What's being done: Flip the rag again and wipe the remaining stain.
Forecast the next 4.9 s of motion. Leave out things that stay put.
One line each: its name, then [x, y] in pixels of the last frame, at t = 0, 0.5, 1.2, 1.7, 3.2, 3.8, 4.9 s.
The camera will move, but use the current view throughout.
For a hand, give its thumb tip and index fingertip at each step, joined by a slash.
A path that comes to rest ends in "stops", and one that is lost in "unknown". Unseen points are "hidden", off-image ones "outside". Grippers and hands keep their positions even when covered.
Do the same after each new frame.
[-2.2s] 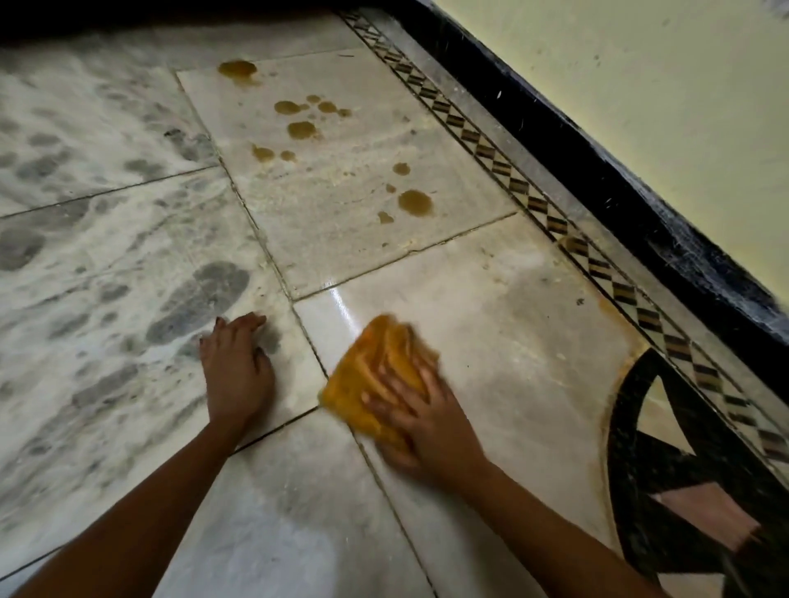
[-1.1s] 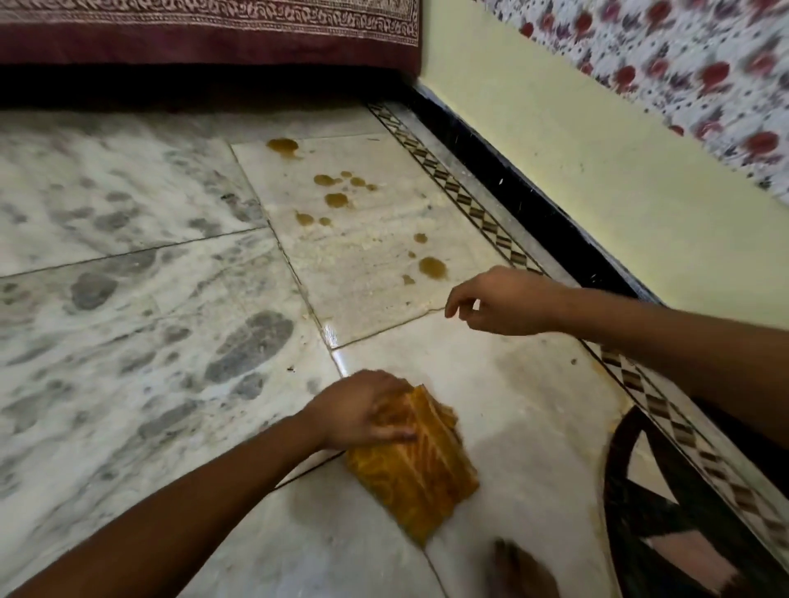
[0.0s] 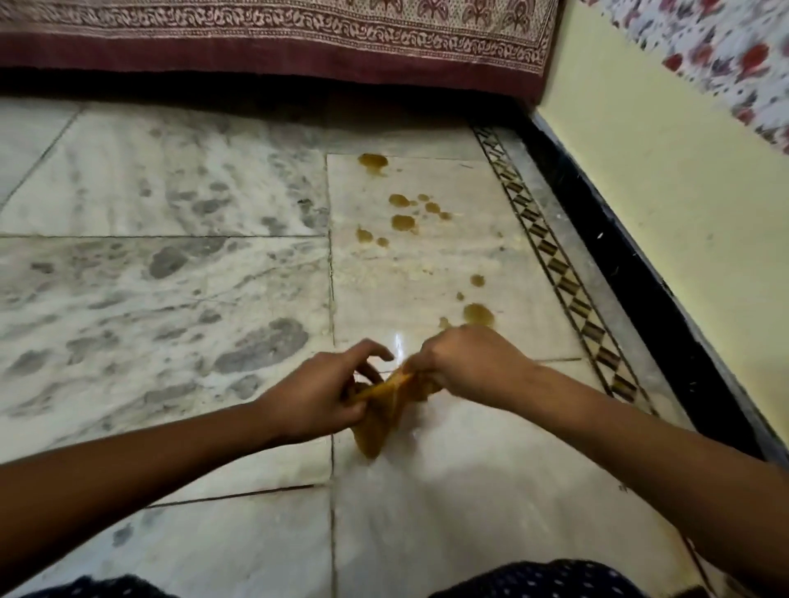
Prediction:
orange-yellow rag: [388, 407] [460, 269] [429, 240] [439, 322] [484, 289] [470, 274] [522, 267]
left hand: [368, 398]/[395, 364] [457, 271]/[479, 186] [433, 224]/[431, 210] [400, 273]/[400, 275] [377, 280]/[389, 275] [379, 276]/[389, 269] [389, 267]/[392, 269]
right hand: [414, 373]/[396, 372] [514, 136]/[492, 127] [406, 263]/[458, 214] [422, 330]/[457, 312] [466, 294]/[483, 289] [451, 283]/[466, 280] [501, 272]/[521, 261]

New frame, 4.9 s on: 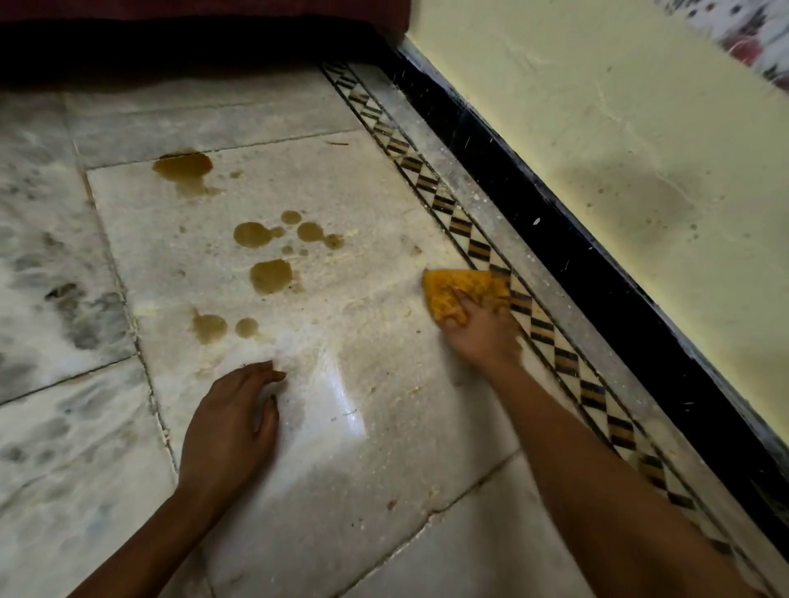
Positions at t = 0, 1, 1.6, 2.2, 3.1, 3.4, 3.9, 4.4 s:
orange-yellow rag: [465, 297] [454, 339] [466, 447] [346, 475] [354, 457] [252, 345] [323, 331] [319, 386]
left hand: [274, 399]/[280, 380] [275, 375]/[274, 353] [297, 401]/[297, 372] [238, 418]/[228, 384] [120, 463]/[102, 419] [105, 467]/[94, 417] [92, 465]/[87, 412] [98, 472]/[83, 416]
right hand: [440, 313]/[458, 284] [461, 370]/[448, 332] [475, 489]/[456, 441] [352, 532]/[322, 475] [374, 498]/[331, 454] [239, 369]/[244, 327] [304, 347]/[315, 314] [320, 414]/[310, 370]

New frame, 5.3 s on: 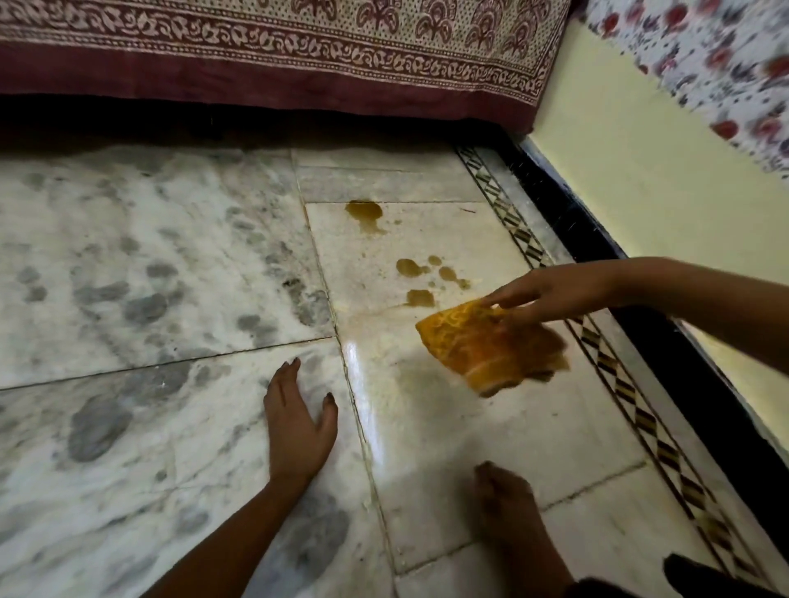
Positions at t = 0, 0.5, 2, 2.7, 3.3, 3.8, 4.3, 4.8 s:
orange-yellow rag: [491, 346] [440, 361] [427, 343] [408, 289] [484, 258] [511, 270] [531, 358] [474, 317]
left hand: [329, 393]/[297, 363] [344, 328]/[338, 314] [373, 307]/[360, 289] [365, 300]/[356, 269] [361, 303]/[360, 275] [366, 299]/[359, 280] [375, 299]/[362, 281] [380, 299]/[364, 280]
right hand: [495, 327]/[474, 306] [416, 396]/[422, 346] [434, 376]/[415, 349] [406, 306]/[401, 287] [469, 261]/[477, 258] [502, 276]/[506, 268] [528, 385]/[521, 352] [476, 342]/[463, 310]

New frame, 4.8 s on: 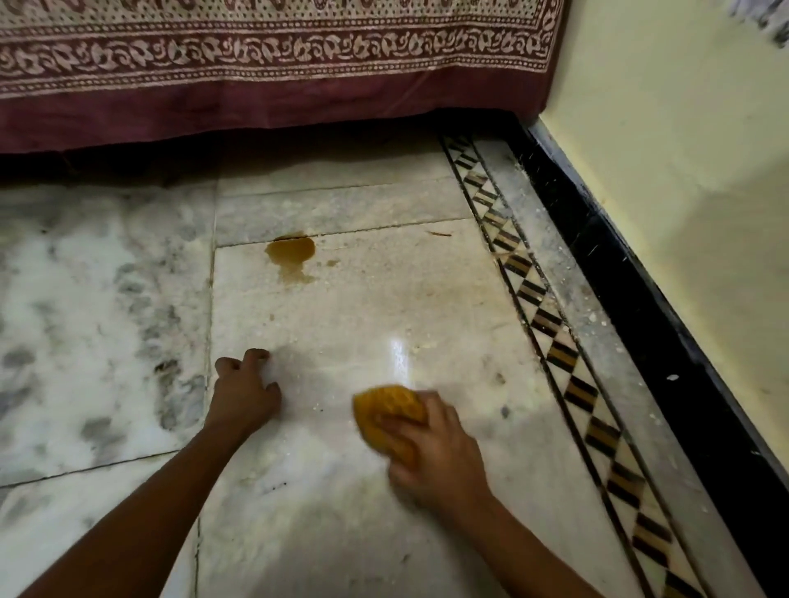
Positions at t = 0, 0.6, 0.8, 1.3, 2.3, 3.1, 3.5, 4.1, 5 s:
orange-yellow rag: [391, 422] [377, 366] [413, 412] [221, 467] [214, 349] [163, 394] [467, 321] [265, 381] [326, 273]
left hand: [274, 385]/[263, 355] [197, 362]/[232, 332] [190, 401]/[220, 366] [172, 354]/[185, 341] [125, 339]/[150, 324] [131, 346]/[149, 314] [123, 342]/[137, 316] [152, 330]/[158, 311] [159, 326]/[168, 310]
right hand: [388, 463]/[375, 411] [376, 398]/[363, 368] [390, 413]/[387, 391] [217, 501]/[215, 448] [216, 358]/[211, 334] [145, 420]/[164, 387] [438, 305]/[489, 321] [259, 402]/[258, 362] [309, 274]/[328, 259]

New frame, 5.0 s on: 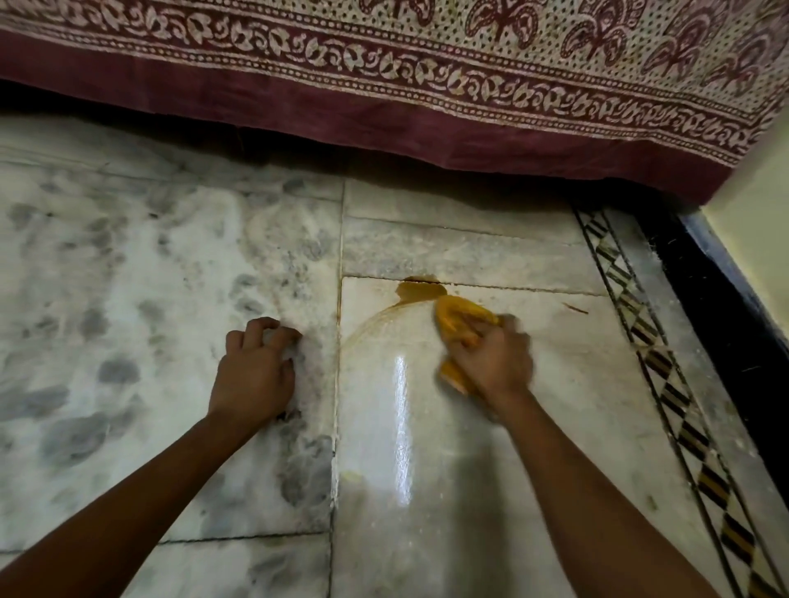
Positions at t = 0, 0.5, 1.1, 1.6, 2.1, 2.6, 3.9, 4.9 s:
orange-yellow rag: [466, 333] [459, 406] [411, 470] [323, 468] [437, 381] [521, 417] [536, 282] [319, 290]
left hand: [285, 364]/[290, 341] [264, 356]/[280, 328] [240, 351]/[261, 321] [276, 338]/[296, 312] [333, 361]/[323, 321] [351, 348]/[349, 318] [366, 336]/[367, 308] [262, 346]/[254, 320]
right hand: [450, 332]/[466, 316] [446, 416]/[457, 374] [419, 504]/[397, 446] [318, 506]/[311, 441] [429, 381]/[438, 353] [505, 427]/[531, 380] [518, 300]/[525, 291] [290, 343]/[304, 301]

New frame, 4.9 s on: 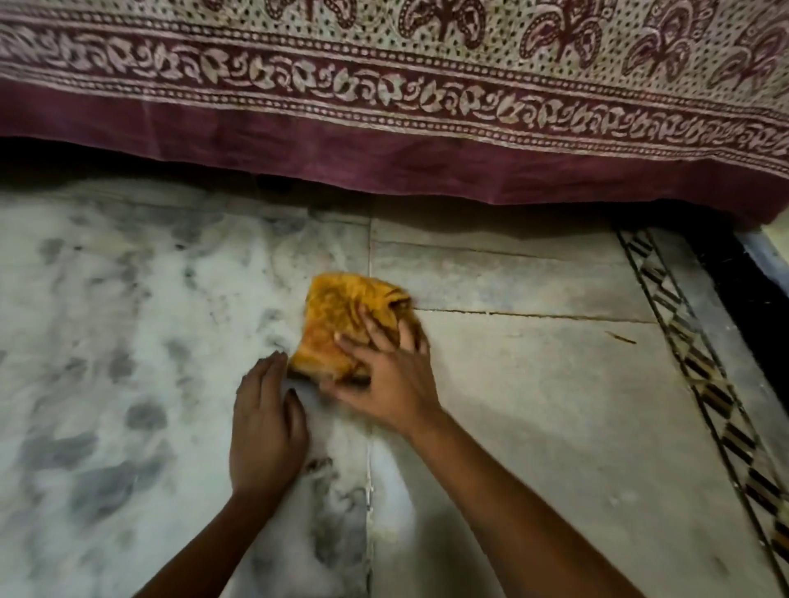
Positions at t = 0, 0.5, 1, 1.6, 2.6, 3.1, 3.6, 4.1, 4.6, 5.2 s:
orange-yellow rag: [350, 325] [506, 303] [555, 458] [597, 496] [602, 318] [630, 405] [405, 309] [609, 319] [593, 502] [482, 451]
left hand: [293, 390]/[283, 358] [295, 394]/[297, 364] [331, 371]/[333, 346] [396, 362]/[400, 339] [413, 365]/[408, 331] [399, 364]/[397, 326] [378, 353]/[361, 311] [408, 345]/[386, 309] [405, 361]/[398, 332] [399, 375]/[387, 340]
right hand: [322, 385]/[334, 336] [488, 322]/[493, 326] [572, 490]/[550, 452] [620, 539]/[600, 492] [574, 332]/[580, 318] [639, 436]/[626, 396] [400, 341]/[393, 313] [587, 331]/[589, 322] [604, 548]/[590, 499] [488, 511]/[474, 461]

